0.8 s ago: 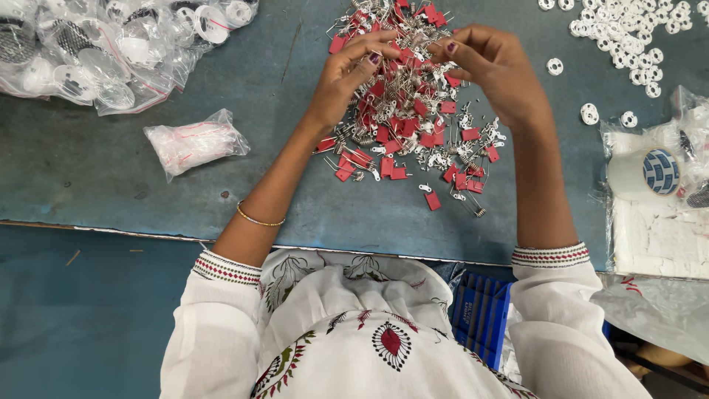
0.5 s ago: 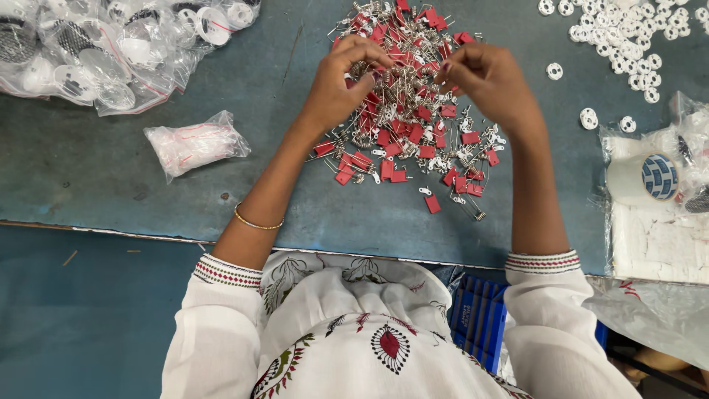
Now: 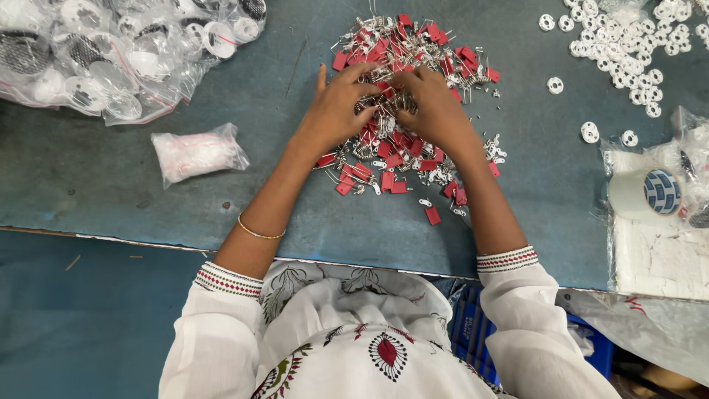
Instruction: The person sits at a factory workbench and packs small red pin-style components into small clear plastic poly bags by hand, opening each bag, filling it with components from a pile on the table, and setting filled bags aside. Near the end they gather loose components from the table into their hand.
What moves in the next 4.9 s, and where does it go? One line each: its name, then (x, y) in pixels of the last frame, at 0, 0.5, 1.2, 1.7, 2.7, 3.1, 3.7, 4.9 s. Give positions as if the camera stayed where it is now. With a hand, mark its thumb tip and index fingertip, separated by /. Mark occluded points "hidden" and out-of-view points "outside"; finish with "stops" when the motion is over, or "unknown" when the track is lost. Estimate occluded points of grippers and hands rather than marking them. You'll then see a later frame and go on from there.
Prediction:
bunch of metal wire springs: (388, 98) (425, 63) (414, 81) (347, 82) (324, 78) (324, 78) (328, 79) (340, 75)
left hand: (373, 112)/(378, 93) (358, 57)/(359, 56) (347, 54)/(354, 69) (340, 64)/(365, 53) (304, 38)/(313, 58) (309, 39)/(315, 58) (314, 39)/(320, 58) (320, 58)/(343, 51)
right hand: (401, 115)/(395, 83) (435, 70)/(430, 56) (438, 71)/(433, 59) (357, 84)/(346, 58) (399, 143)/(372, 106) (403, 112)/(388, 99) (433, 74)/(431, 64) (353, 51)/(352, 33)

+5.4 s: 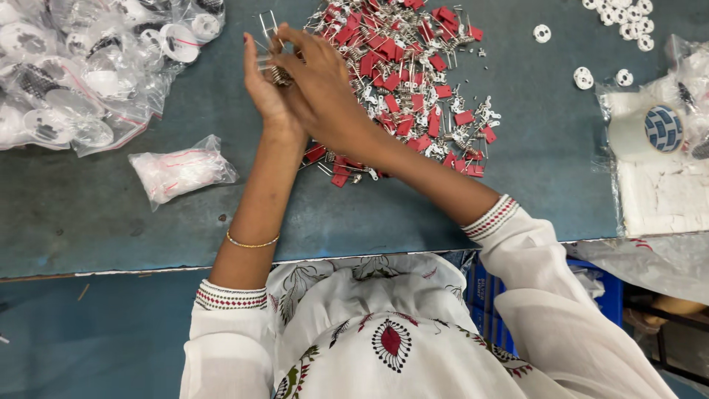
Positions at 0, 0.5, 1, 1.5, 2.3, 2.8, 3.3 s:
bunch of metal wire springs: (277, 64) (298, 81) (313, 76) (247, 57) (264, 58) (267, 58) (271, 60)
small clump of metal wire springs: hidden hidden hidden hidden (378, 72) (338, 145) (333, 134)
left hand: (247, 42)/(280, 37) (275, 34)/(291, 36) (285, 23)/(304, 25) (207, 14)/(219, 18) (234, 18)/(246, 25) (238, 21)/(249, 31) (241, 20)/(251, 30)
right hand: (293, 87)/(274, 54) (298, 79)/(294, 67) (302, 17)/(313, 20) (358, 122)/(320, 117) (372, 75)/(373, 91) (340, 168)/(324, 132) (348, 147)/(347, 128)

